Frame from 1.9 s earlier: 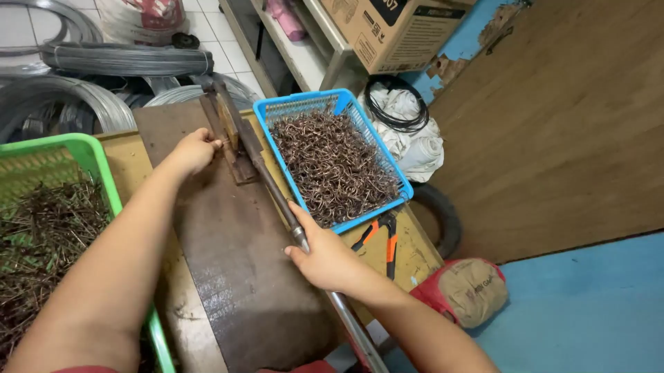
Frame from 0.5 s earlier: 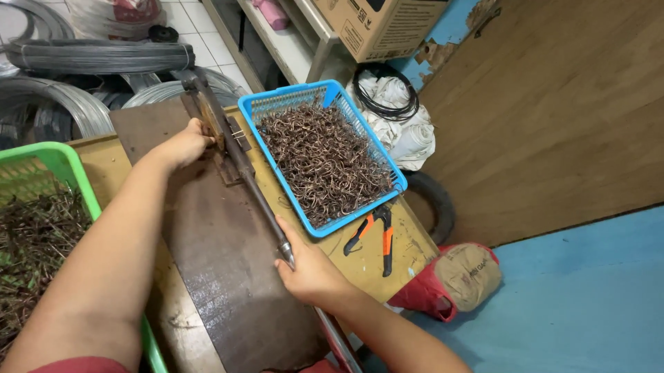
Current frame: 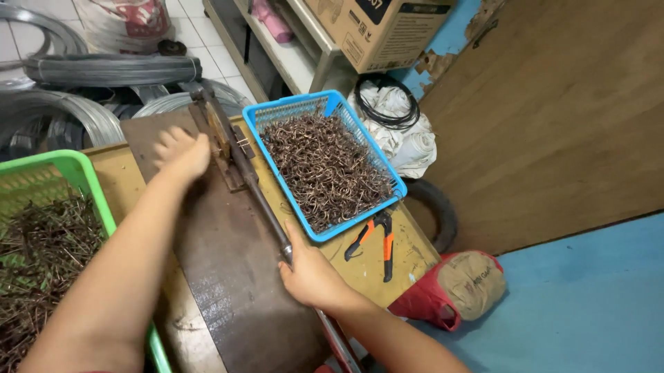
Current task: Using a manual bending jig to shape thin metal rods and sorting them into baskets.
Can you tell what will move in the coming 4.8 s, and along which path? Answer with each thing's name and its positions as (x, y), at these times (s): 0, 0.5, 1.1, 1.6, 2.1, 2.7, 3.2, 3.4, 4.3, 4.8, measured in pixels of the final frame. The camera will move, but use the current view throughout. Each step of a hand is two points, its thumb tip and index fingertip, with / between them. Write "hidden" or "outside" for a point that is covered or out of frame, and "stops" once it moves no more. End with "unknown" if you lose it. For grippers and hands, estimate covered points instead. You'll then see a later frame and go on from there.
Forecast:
small bunch of thin copper-colored rods: (226, 147) (226, 147) (226, 147) (226, 147) (226, 147) (215, 156) (216, 155) (215, 154) (220, 173) (183, 181)
left hand: (200, 135)/(171, 130) (324, 201)/(322, 156) (326, 205)/(324, 162) (326, 201)/(325, 161) (320, 198)/(313, 158) (211, 159)/(205, 145) (213, 154)/(214, 150) (207, 155)/(211, 150) (212, 174)/(213, 168) (175, 182)/(173, 180)
right hand: (281, 264)/(289, 217) (278, 261)/(287, 236) (287, 262)/(286, 244) (292, 266)/(285, 238) (291, 260)/(286, 247) (283, 263)/(292, 220) (281, 267)/(294, 226) (278, 271)/(295, 226) (271, 263)/(289, 203) (280, 272)/(293, 226)

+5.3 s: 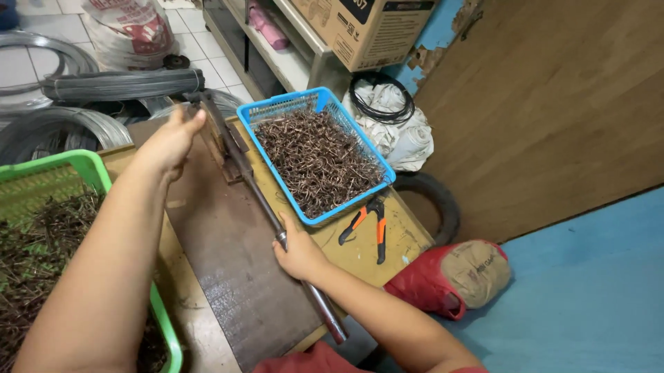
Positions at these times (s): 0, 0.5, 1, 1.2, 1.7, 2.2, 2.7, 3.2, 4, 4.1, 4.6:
small bunch of thin copper-colored rods: hidden hidden hidden hidden hidden hidden hidden hidden hidden (51, 237) (82, 238)
left hand: (205, 111)/(177, 104) (101, 153)/(11, 126) (112, 244)/(92, 234) (108, 257)/(98, 252) (87, 277)/(68, 277) (83, 227)/(75, 234) (49, 231)/(69, 246) (95, 256)/(90, 232) (80, 248)/(75, 243) (57, 238)/(57, 237) (84, 243)/(79, 231)

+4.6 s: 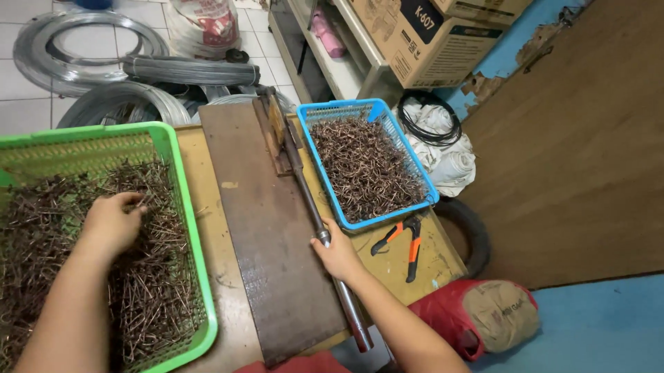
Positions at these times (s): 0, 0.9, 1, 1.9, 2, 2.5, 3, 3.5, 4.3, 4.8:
long steel jig lever: (323, 235) (320, 233) (321, 236) (322, 213) (323, 213) (322, 211) (317, 214) (316, 222) stops
small bunch of thin copper-colored rods: (142, 203) (137, 184) (175, 172) (258, 149) (257, 148) (269, 140) (272, 138) stops
left hand: (144, 208)/(141, 197) (142, 182)/(141, 183) (176, 170)/(173, 169) (257, 148)/(257, 149) (254, 148)/(254, 150) (267, 139)/(263, 138) (268, 141)/(257, 131) (268, 139)/(260, 125) (269, 145)/(267, 142) (273, 136)/(261, 105)
right hand: (313, 239)/(319, 220) (312, 240)/(318, 205) (310, 247)/(319, 207) (312, 232)/(315, 191) (313, 229)/(315, 190) (311, 227)/(314, 187) (308, 228)/(311, 188) (309, 232)/(312, 194) stops

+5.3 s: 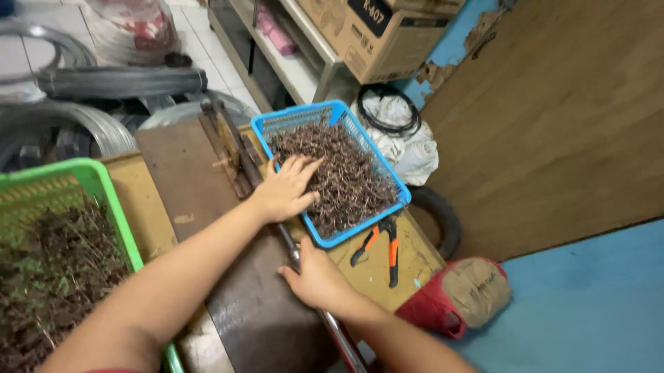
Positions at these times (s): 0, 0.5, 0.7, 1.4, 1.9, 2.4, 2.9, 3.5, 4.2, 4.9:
long steel jig lever: (294, 252) (295, 255) (295, 255) (296, 254) (296, 256) (294, 257) (293, 257) (294, 259) (294, 263) (299, 237)
small bunch of thin copper-colored rods: (227, 162) (227, 162) (227, 162) (227, 162) (229, 169) (230, 176) (228, 170) (230, 177) (218, 161) (219, 168)
left hand: (319, 193)/(321, 158) (322, 200)/(324, 167) (321, 199)/(324, 165) (320, 199)/(323, 164) (277, 175)/(267, 152) (228, 179)/(233, 179) (230, 181)/(224, 164) (236, 180)/(228, 174) (218, 161)/(214, 158) (217, 166)/(217, 163)
right hand: (281, 269)/(297, 253) (287, 266)/(294, 263) (293, 264)/(296, 253) (300, 266)/(298, 257) (297, 266)/(299, 226) (289, 265)/(297, 220) (289, 265)/(292, 222) (285, 270)/(292, 226) (280, 276)/(290, 225) (285, 260)/(297, 196)

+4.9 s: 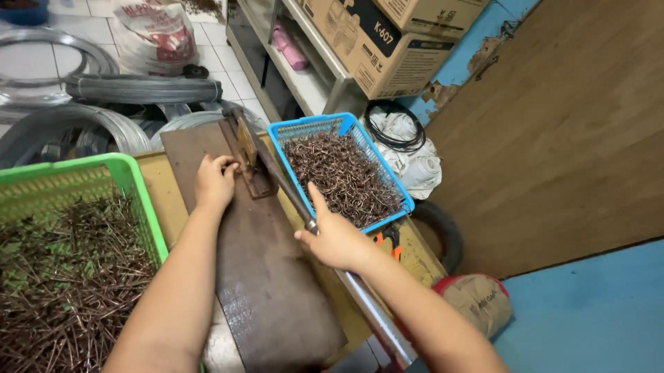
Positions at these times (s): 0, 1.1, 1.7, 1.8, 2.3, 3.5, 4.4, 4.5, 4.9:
long steel jig lever: (310, 224) (298, 252) (297, 253) (297, 254) (298, 250) (300, 253) (309, 223) (309, 223) (307, 228)
small bunch of thin copper-colored rods: (237, 166) (166, 189) hidden hidden hidden hidden hidden hidden hidden
small bunch of thin copper-colored rods: hidden hidden hidden hidden hidden (201, 198) (236, 158) (234, 153) (240, 154)
left hand: (235, 164)/(234, 162) (157, 184)/(148, 189) (193, 184)/(179, 162) (139, 210)/(95, 191) (127, 264)/(124, 253) (202, 210)/(194, 191) (236, 162)/(235, 152) (231, 157)/(226, 146) (236, 158)/(231, 148)
right hand: (297, 242)/(310, 188) (292, 257)/(295, 221) (293, 258)/(296, 224) (292, 260)/(295, 217) (290, 259)/(291, 216) (289, 270)/(290, 220) (300, 240)/(299, 200) (300, 241)/(299, 201) (297, 245)/(296, 203)

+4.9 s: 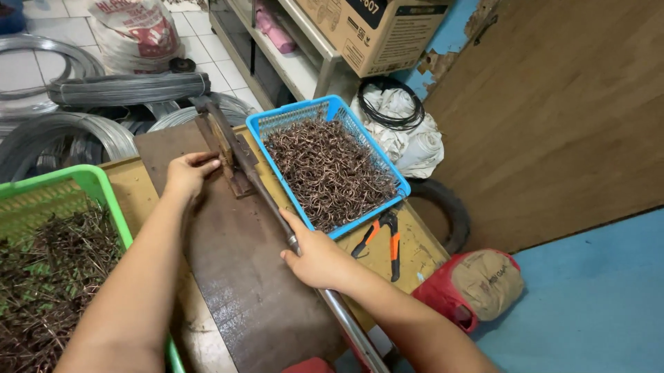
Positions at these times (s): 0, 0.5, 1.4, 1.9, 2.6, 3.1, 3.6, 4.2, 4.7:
long steel jig lever: (293, 240) (290, 252) (291, 255) (295, 254) (298, 256) (298, 253) (298, 260) (295, 251) (303, 258)
small bunch of thin copper-colored rods: (222, 157) (227, 157) (228, 161) (228, 161) (228, 161) (225, 160) (223, 159) (226, 166) (214, 186)
left hand: (221, 161)/(215, 150) (226, 161)/(217, 153) (321, 229)/(329, 180) (326, 225)/(331, 179) (327, 219)/(328, 173) (246, 166)/(224, 160) (224, 157)/(218, 154) (222, 164)/(224, 163) (210, 183)/(211, 181)
right hand: (282, 262)/(279, 212) (278, 263)/(278, 222) (290, 266)/(294, 256) (296, 268)/(296, 247) (299, 266)/(298, 251) (300, 264)/(302, 258) (287, 267)/(295, 233) (274, 269)/(288, 227) (285, 269)/(295, 226)

